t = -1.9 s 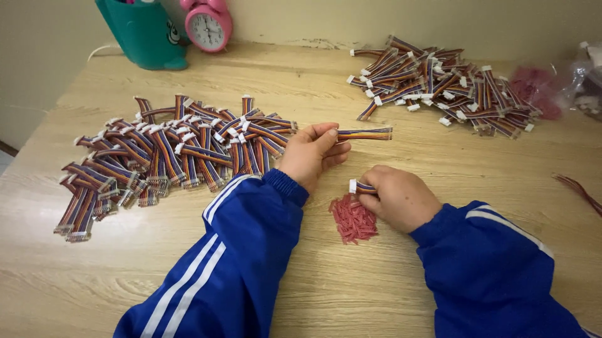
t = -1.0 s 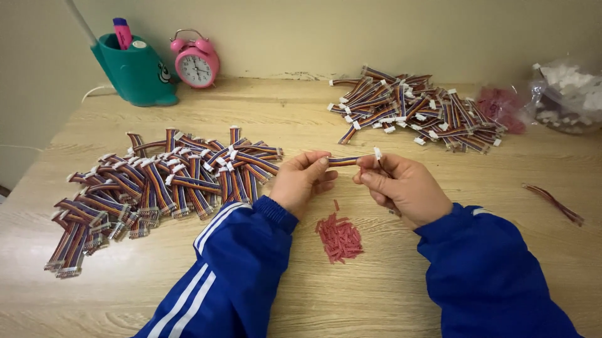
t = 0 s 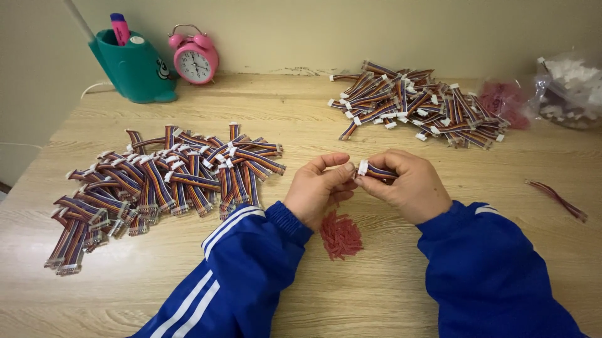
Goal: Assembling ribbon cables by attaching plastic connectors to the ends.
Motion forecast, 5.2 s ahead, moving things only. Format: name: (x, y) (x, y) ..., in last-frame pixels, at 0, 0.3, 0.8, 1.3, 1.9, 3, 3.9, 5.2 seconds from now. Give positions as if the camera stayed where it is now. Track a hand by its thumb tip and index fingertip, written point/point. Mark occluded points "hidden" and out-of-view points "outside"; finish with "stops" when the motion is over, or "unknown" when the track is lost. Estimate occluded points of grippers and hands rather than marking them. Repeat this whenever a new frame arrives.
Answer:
multicolored ribbon cable with white connector: (361, 175) (362, 175) (366, 172) (361, 167) (369, 176) (366, 173) (367, 176) (362, 155)
multicolored ribbon cable with white connector: (381, 173) (381, 173) (382, 172) (383, 159) (373, 181) (374, 183) (376, 184) (405, 154)
left hand: (351, 167)/(346, 161) (352, 168)/(346, 162) (356, 166)/(351, 161) (338, 159)/(338, 153) (350, 169)/(353, 165) (345, 164)/(351, 161) (350, 165)/(354, 161) (335, 150)/(333, 144)
right hand: (359, 180)/(364, 167) (359, 178)/(364, 166) (357, 174)/(363, 166) (379, 162)/(374, 160) (366, 177)/(367, 185) (365, 178)/(369, 189) (364, 181)/(364, 187) (378, 152)/(390, 163)

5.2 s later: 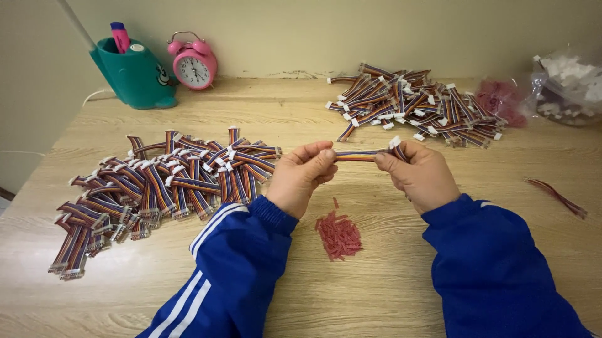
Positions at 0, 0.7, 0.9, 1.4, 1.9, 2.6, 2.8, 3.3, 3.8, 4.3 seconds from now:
multicolored ribbon cable with white connector: (358, 156) (284, 136) (229, 142) (226, 156) (223, 170) stops
multicolored ribbon cable with white connector: (401, 154) (395, 138) (372, 133) (364, 123) (342, 159) (407, 147) (415, 144) (402, 142) (387, 157) (348, 197)
multicolored ribbon cable with white connector: hidden hidden hidden (377, 105) (336, 146) (366, 149) (363, 148) (357, 152) (343, 136) (340, 138)
left hand: (332, 151)/(330, 145) (260, 122)/(260, 115) (219, 118)/(222, 116) (269, 127)/(268, 114) (322, 142)/(334, 149) (333, 156)/(335, 152) (330, 147)/(338, 147) (338, 156)/(336, 153) (316, 147)/(318, 145) (312, 143)/(314, 144)
right hand: (374, 153)/(386, 163) (376, 136)/(378, 140) (365, 135)/(364, 129) (366, 125)/(368, 129) (339, 149)/(331, 145) (380, 151)/(386, 121) (390, 140)/(391, 139) (379, 136)/(383, 148) (360, 149)/(363, 164) (334, 206)/(343, 203)

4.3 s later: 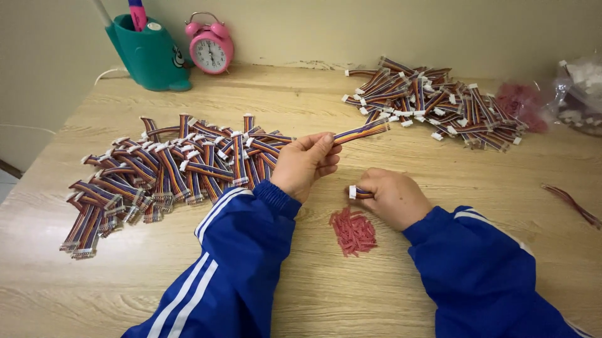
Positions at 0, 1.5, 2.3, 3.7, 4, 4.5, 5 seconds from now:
multicolored ribbon cable with white connector: (364, 193) (392, 161) (418, 159) (409, 176) (411, 175) (411, 173) (399, 180)
multicolored ribbon cable with white connector: (360, 132) (378, 148) (367, 153) (365, 163) (363, 163) (369, 170) (372, 174)
small pink plastic clip: (351, 198) (351, 198) (351, 198) hidden (375, 168) hidden hidden
left hand: (331, 136)/(332, 137) (364, 164)/(372, 161) (343, 154)/(349, 146) (346, 159)/(352, 152) (347, 160)/(352, 153) (367, 170)/(370, 163) (368, 170)/(369, 172)
right hand: (349, 201)/(358, 198) (373, 161)/(379, 169) (393, 158)/(395, 133) (382, 175)/(380, 167) (379, 174)/(377, 164) (385, 163)/(383, 162) (374, 180)/(371, 162)

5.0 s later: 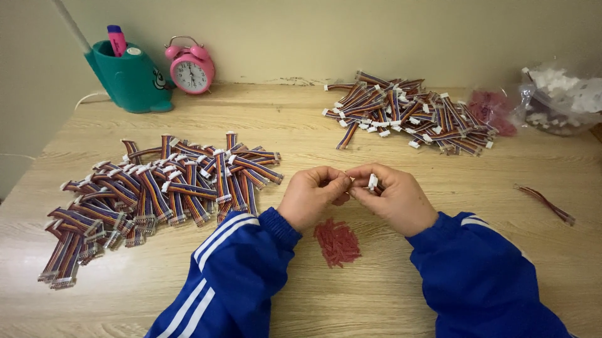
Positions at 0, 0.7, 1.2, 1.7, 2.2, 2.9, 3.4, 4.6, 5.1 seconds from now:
multicolored ribbon cable with white connector: (352, 183) (359, 180) (358, 182) (361, 184) (361, 183) (358, 182) (352, 175) (363, 186) (365, 181)
left hand: (348, 180)/(349, 182) (346, 177)/(351, 172) (344, 180)/(342, 164) (344, 182)/(341, 166) (344, 183)/(339, 163) (345, 183)/(341, 166) (336, 175)/(338, 166) (350, 189)/(353, 180) (346, 181)/(349, 173)
right hand: (353, 190)/(349, 172) (355, 186)/(356, 168) (353, 186)/(356, 173) (353, 190)/(352, 177) (352, 189)/(349, 176) (346, 188)/(348, 176) (362, 184)/(344, 172) (361, 188)/(366, 193) (359, 185)/(362, 186)

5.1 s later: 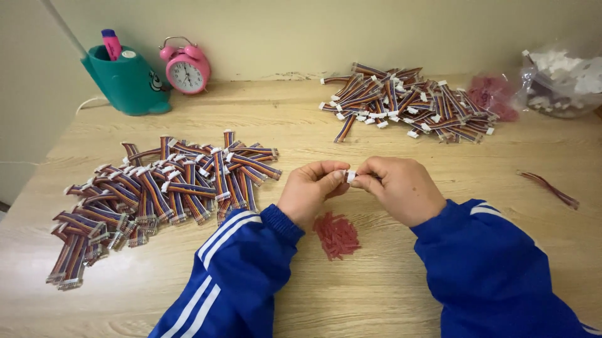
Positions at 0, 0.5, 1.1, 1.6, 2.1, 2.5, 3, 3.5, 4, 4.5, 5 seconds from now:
multicolored ribbon cable with white connector: (363, 177) (365, 181) (365, 185) (416, 140) (377, 173) (375, 179) (380, 178) (370, 178) (362, 183) (366, 178) (403, 154)
multicolored ribbon cable with white connector: (362, 174) (358, 173) (360, 178) (381, 186) (357, 178) (359, 179) (361, 179) (355, 175) (358, 178) (362, 175) (355, 165)
left hand: (344, 174)/(347, 166) (338, 170)/(341, 165) (345, 174)/(348, 168) (353, 178)/(352, 167) (343, 175)/(346, 167) (349, 177)/(351, 169) (351, 178)/(354, 169) (341, 173)/(343, 165) (341, 178)/(344, 169) (347, 177)/(349, 166) (325, 164)/(330, 154)
right hand: (356, 178)/(359, 178) (358, 178)/(363, 181) (357, 184)/(362, 188) (399, 142)/(405, 138) (358, 180)/(362, 190) (355, 186)/(360, 187) (362, 186)/(368, 192) (368, 175)/(368, 183) (358, 181)/(363, 190) (362, 173)/(364, 182) (376, 156)/(382, 167)

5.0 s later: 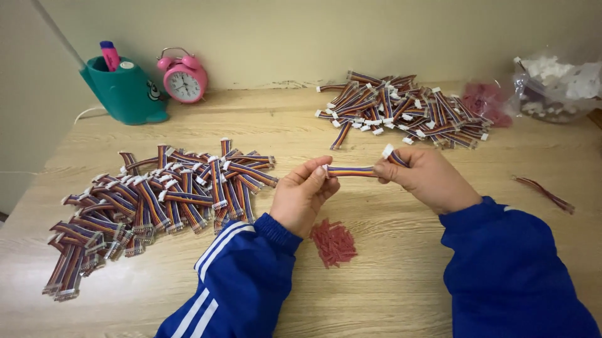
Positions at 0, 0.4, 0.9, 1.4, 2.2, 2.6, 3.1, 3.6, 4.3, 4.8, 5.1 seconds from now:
multicolored ribbon cable with white connector: (399, 160) (393, 162) (380, 159) (366, 134) (409, 144) (383, 176) (390, 162) (385, 164) (393, 163) (347, 214) (347, 217)
multicolored ribbon cable with white connector: (352, 171) (352, 176) (343, 171) (281, 156) (231, 173) stops
multicolored ribbon cable with white connector: (340, 136) (340, 136) (340, 136) (340, 136) (383, 139) (345, 176) (351, 166) (351, 174) (349, 170) (332, 158) (333, 162)
left hand: (322, 169)/(327, 159) (334, 175)/(334, 170) (328, 168)/(326, 164) (268, 141)/(268, 138) (312, 168)/(310, 152) (322, 170)/(323, 164) (325, 174)/(326, 155) (332, 177)/(334, 174) (323, 177)/(325, 172) (304, 166)/(304, 156) (306, 169)/(307, 159)
right hand: (372, 162)/(378, 172) (366, 166)/(372, 172) (361, 165)/(366, 169) (346, 141)/(356, 149) (391, 152)/(402, 165) (364, 184)/(370, 190) (368, 171)/(371, 155) (366, 166)/(369, 168) (368, 158)/(374, 164) (339, 223)/(336, 217) (339, 226)/(340, 221)

